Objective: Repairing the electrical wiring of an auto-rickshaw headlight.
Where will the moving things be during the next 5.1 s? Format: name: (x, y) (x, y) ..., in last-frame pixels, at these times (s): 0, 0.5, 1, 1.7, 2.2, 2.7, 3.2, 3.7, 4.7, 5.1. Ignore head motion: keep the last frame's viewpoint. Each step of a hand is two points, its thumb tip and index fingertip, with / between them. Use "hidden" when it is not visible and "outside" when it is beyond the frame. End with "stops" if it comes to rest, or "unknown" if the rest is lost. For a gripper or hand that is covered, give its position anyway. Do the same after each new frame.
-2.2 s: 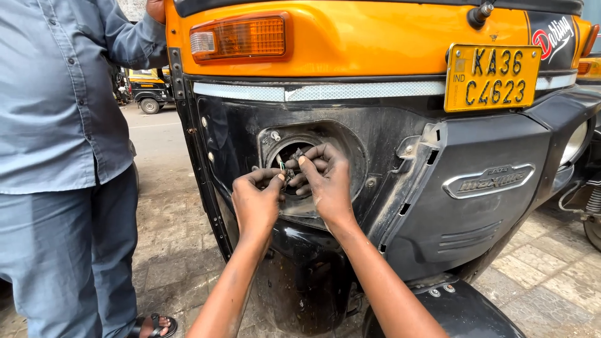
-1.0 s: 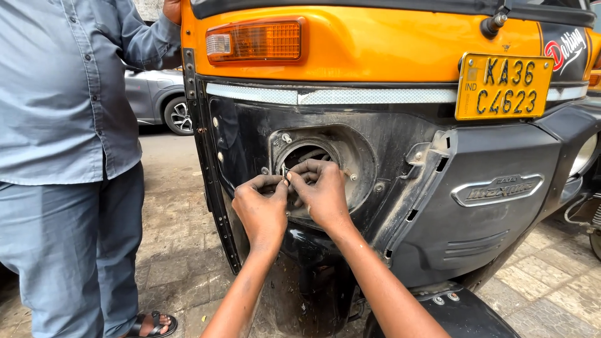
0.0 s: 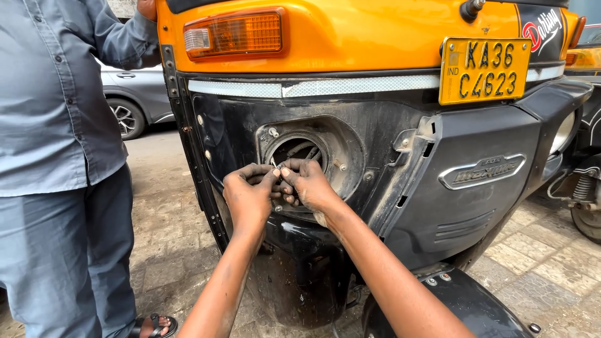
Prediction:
left hand: (272, 170)/(274, 170) (272, 164)/(276, 167) (279, 168)/(276, 167) (272, 163)/(262, 158) (269, 167)/(252, 162) (266, 168)/(253, 162) (270, 169)/(258, 165) (271, 168)/(259, 166) (270, 168)/(257, 170) (269, 171)/(254, 170)
right hand: (279, 166)/(274, 177) (287, 164)/(282, 169) (288, 166)/(283, 170) (280, 165)/(276, 169) (279, 170)/(281, 162) (276, 171)/(274, 167) (283, 169)/(282, 170) stops

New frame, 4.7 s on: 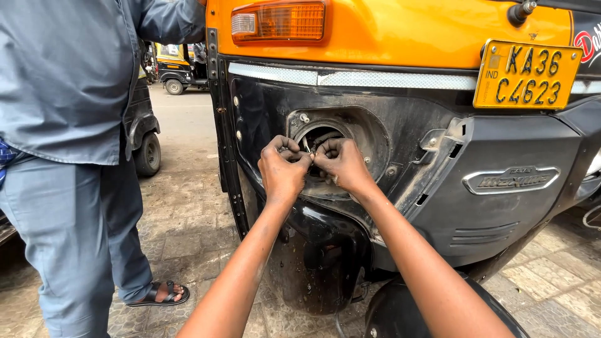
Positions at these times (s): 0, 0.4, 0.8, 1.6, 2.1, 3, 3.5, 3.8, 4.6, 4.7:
left hand: (308, 153)/(296, 154) (308, 155)/(294, 153) (306, 152)/(306, 145) (305, 154)/(307, 149) (306, 149)/(301, 151) (303, 153)/(308, 153) (305, 154)/(305, 154) (305, 153)/(304, 154) (304, 153)/(310, 153) (305, 153)/(309, 152)
right hand: (313, 157)/(318, 162) (318, 151)/(317, 160) (315, 153)/(311, 153) (307, 162)/(310, 155) (312, 159)/(312, 157) (312, 153)/(313, 150) (313, 151)/(312, 153) stops

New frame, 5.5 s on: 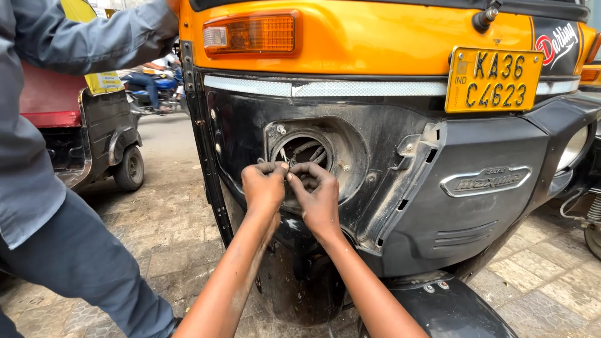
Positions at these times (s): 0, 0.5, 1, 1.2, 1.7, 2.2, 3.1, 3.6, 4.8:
left hand: (282, 164)/(283, 166) (287, 163)/(290, 165) (288, 164)/(290, 165) (288, 166)/(289, 166) (286, 164)/(289, 162) (287, 163)/(295, 164) (287, 164)/(290, 165) (287, 165)/(289, 165) (293, 173)/(292, 172)
right hand: (287, 177)/(289, 170) (296, 166)/(297, 160) (291, 164)/(298, 166) (294, 167)/(301, 170) (291, 165)/(288, 165) (293, 172)/(293, 169) (300, 172)/(296, 165) (293, 166)/(293, 161) (294, 161)/(296, 161)

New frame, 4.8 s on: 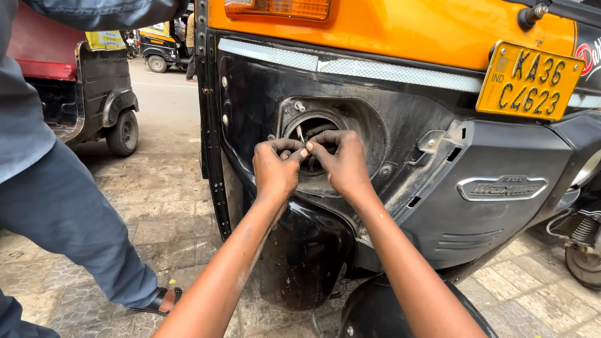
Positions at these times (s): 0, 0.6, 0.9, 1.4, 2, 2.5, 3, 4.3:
left hand: (306, 153)/(305, 152) (308, 151)/(306, 147) (309, 149)/(309, 147) (305, 136)/(307, 139) (302, 144)/(299, 146) stops
right hand: (310, 141)/(311, 141) (319, 135)/(317, 146) (316, 136)/(312, 140) (308, 145)/(311, 138) (310, 149)/(311, 152) (304, 154)/(310, 152) (308, 151)/(303, 144) (311, 140)/(308, 141)

